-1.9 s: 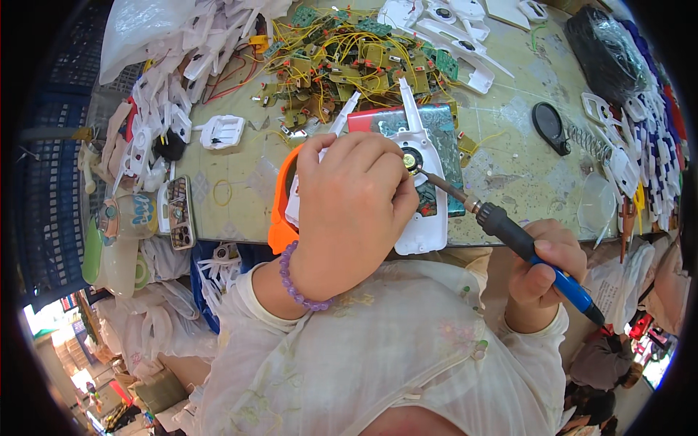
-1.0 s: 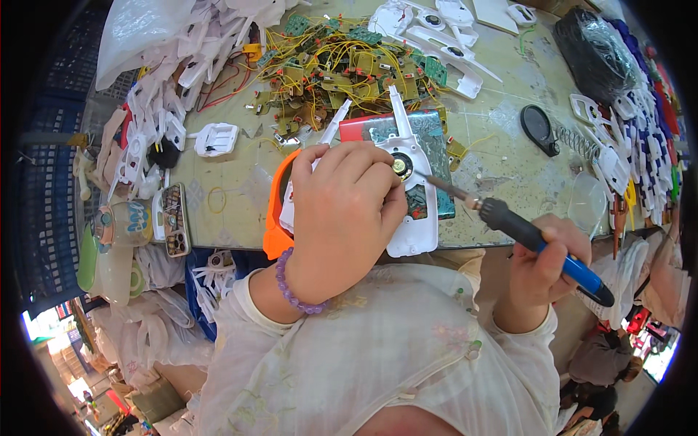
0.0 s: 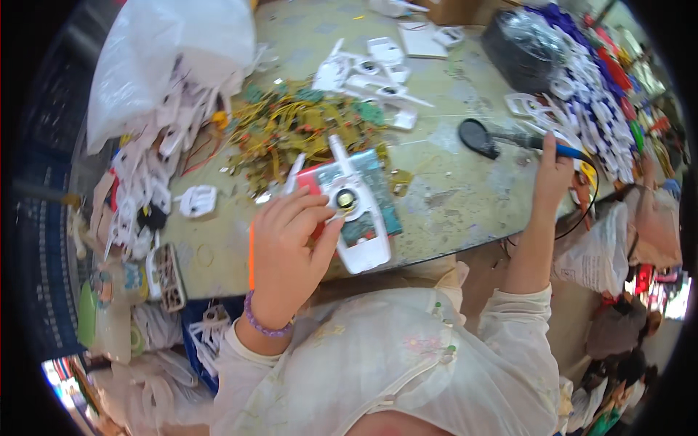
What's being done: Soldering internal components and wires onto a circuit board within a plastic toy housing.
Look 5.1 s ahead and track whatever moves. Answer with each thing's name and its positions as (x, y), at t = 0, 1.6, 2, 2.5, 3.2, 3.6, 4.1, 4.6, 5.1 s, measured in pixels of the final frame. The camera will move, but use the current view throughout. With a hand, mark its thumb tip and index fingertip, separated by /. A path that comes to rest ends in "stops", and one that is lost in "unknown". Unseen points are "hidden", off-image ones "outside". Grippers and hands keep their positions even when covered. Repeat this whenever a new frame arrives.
blue and black soldering iron: (542, 144) (524, 141) stops
white toy front shell with speaker: (356, 213) (291, 215) (291, 213) (288, 222) (182, 318) (213, 364) (218, 351) (229, 351) hidden
white toy back shell: (290, 187) (273, 233) (271, 226) (271, 246) (193, 324) (219, 364) (226, 353) (236, 353) hidden
blue plastic bag: (207, 332) (207, 332) (207, 332) (207, 332) (207, 332) (207, 332) (215, 356) (218, 350) (201, 351)
left hand: (335, 223)/(328, 216) (262, 262)/(268, 250) (262, 258)/(267, 246) (289, 195)/(289, 194) (181, 302)/(186, 276) (205, 348)/(207, 348) (211, 337)/(213, 336) (200, 324)/(193, 324) (153, 335)/(151, 332)
right hand: (551, 135)/(548, 142) (303, 279)/(281, 259) (297, 280)/(277, 259) (304, 283)/(281, 270) (379, 302)/(374, 288) (328, 325)/(317, 319) (254, 322)/(250, 322) (280, 329)/(280, 329) (266, 329)/(264, 330)

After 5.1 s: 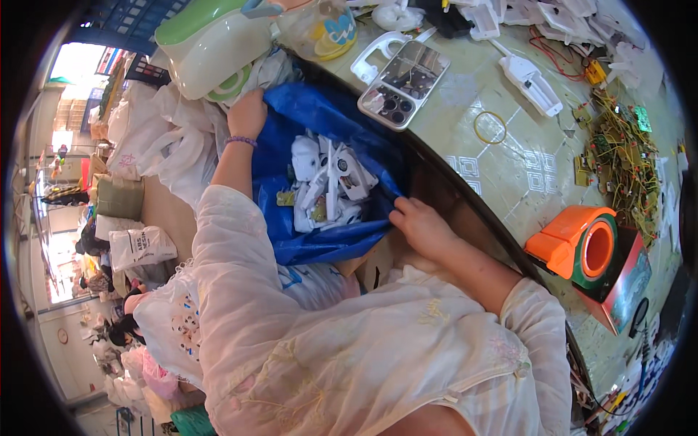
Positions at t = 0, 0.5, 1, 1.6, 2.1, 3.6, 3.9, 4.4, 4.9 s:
blue plastic bag: (325, 180) (421, 206) stops
white toy back shell with red wires: hidden hidden hidden (562, 43) (605, 220) (594, 252) (597, 260) stops
left hand: (260, 97)/(261, 92) (428, 99)/(425, 75) (564, 120)/(572, 101) (549, 60)/(543, 51) (587, 254)/(584, 236) (585, 283)/(619, 251) (599, 283)/(630, 262) (659, 248)/(669, 210) (665, 237)/(669, 213)
right hand: (403, 229)/(399, 225) (420, 262)/(414, 246) (556, 365)/(560, 362) (566, 348)/(568, 348) (599, 288)/(621, 272) (662, 251)/(663, 245) unknown

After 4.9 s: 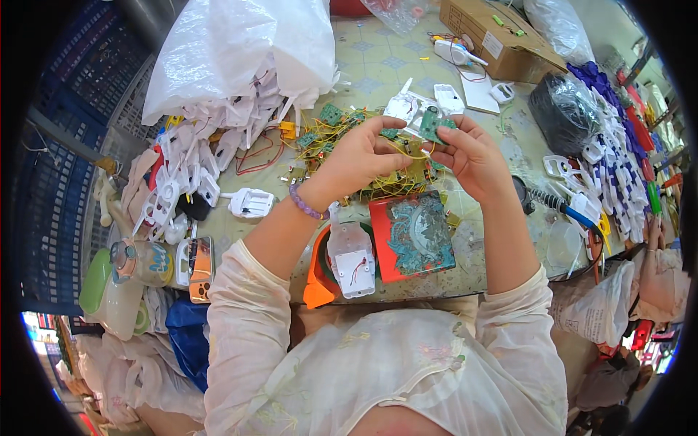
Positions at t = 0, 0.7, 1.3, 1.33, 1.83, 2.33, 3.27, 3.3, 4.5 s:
white toy back shell with red wires: (351, 256) (351, 256) (351, 256) (351, 256) (351, 256) (348, 251) (353, 249) (353, 249) (343, 235)
green circuit board with yellow wires: (436, 126) (492, 101) (431, 186) (429, 193) (407, 234) stops
left hand: (408, 160)/(406, 133) (384, 158)/(384, 142) (406, 191)/(422, 172) (402, 193)/(421, 177) (329, 245)/(342, 240) (350, 289)/(345, 278) (371, 270)/(374, 260) (372, 271)/(375, 261) (382, 259)/(380, 255)
right hand: (445, 127)/(439, 120) (493, 110)/(496, 101) (434, 197)/(434, 169) (433, 205)/(432, 176) (423, 234)/(428, 212) (370, 284)/(358, 274) (393, 266)/(396, 256) (393, 266)/(397, 256) (583, 203)/(581, 204)

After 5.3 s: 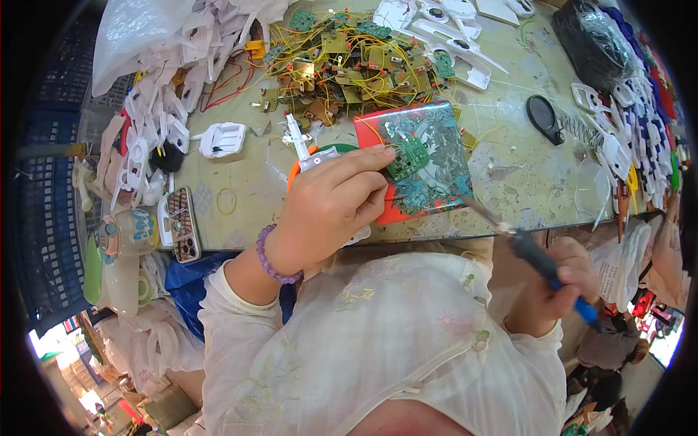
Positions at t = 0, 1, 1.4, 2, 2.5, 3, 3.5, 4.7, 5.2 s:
blue and black soldering iron: (534, 256) (484, 238) (483, 237) (558, 197) (620, 166) (597, 144) stops
left hand: (379, 187)/(378, 186) (379, 190)/(379, 186) (381, 193)/(379, 186) (387, 190)/(385, 183) (376, 190)/(376, 185) (372, 211)/(377, 200) (379, 203)/(375, 193) (382, 193)/(382, 183) (385, 193)/(385, 184)
right hand: (578, 299)/(571, 272) (519, 279)/(516, 252) (522, 276)/(518, 250) (592, 250)/(587, 227) (639, 168)/(631, 169) (459, 190)/(467, 180) (415, 189)/(418, 168) (485, 161)/(492, 134) (622, 153)/(618, 151)

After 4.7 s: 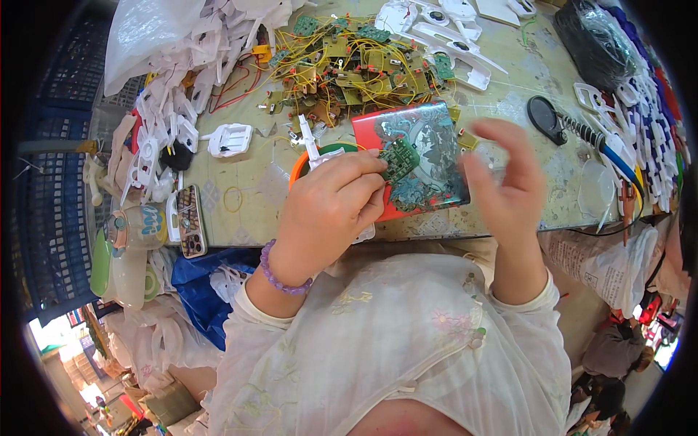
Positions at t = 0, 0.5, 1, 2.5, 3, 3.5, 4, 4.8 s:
blue and black soldering iron: (591, 135) (598, 140) (527, 226) (470, 240) (479, 240) (534, 211) (627, 213) (595, 141)
left hand: (378, 191)/(377, 182) (380, 192)/(380, 183) (379, 188)/(376, 177) (383, 194)/(380, 182) (384, 194)/(380, 182) (383, 189)/(380, 181) (375, 189)/(378, 178) (402, 178)/(391, 141)
right hand: (479, 159)/(484, 132) (624, 150)/(620, 149) (599, 285)/(592, 257) (512, 296)/(506, 263) (521, 299)/(513, 265) (575, 269)/(563, 235) (645, 253)/(632, 241) (618, 159)/(614, 158)

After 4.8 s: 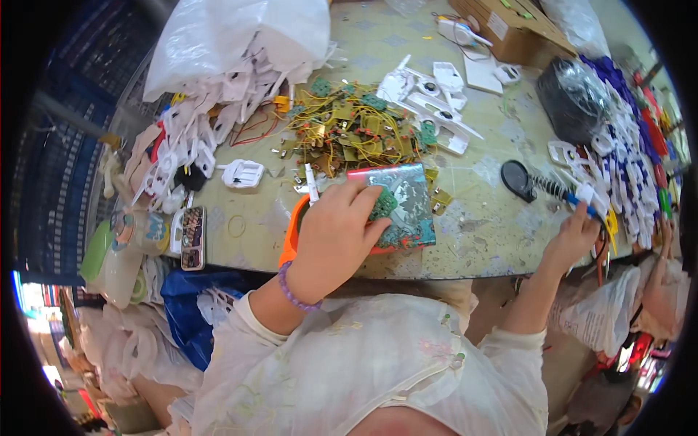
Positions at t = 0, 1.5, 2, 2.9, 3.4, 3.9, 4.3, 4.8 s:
blue and black soldering iron: (562, 191) (555, 189) (555, 189) (555, 189) (555, 189) (563, 193) (595, 267) (451, 248)
green circuit board with yellow wires: (382, 203) (310, 228) (312, 252) (345, 258) (364, 261) hidden hidden hidden
white toy front shell with speaker: (438, 112) (438, 112) (429, 105) (397, 233) (391, 232) (391, 231) (398, 231) (398, 232)
left hand: (382, 222)/(376, 191) (329, 227)/(329, 194) (337, 221)/(338, 213) (350, 238)/(350, 228) (370, 233)/(366, 228) (376, 231)/(375, 226) (381, 231)/(381, 228) (382, 232)/(381, 230)
right hand: (584, 204)/(581, 204) (355, 234)/(336, 218) (435, 126)/(433, 111) (425, 260)/(411, 241) (430, 262)/(415, 244) (572, 198)/(575, 196) (611, 284)/(621, 279) (489, 299)/(492, 277)

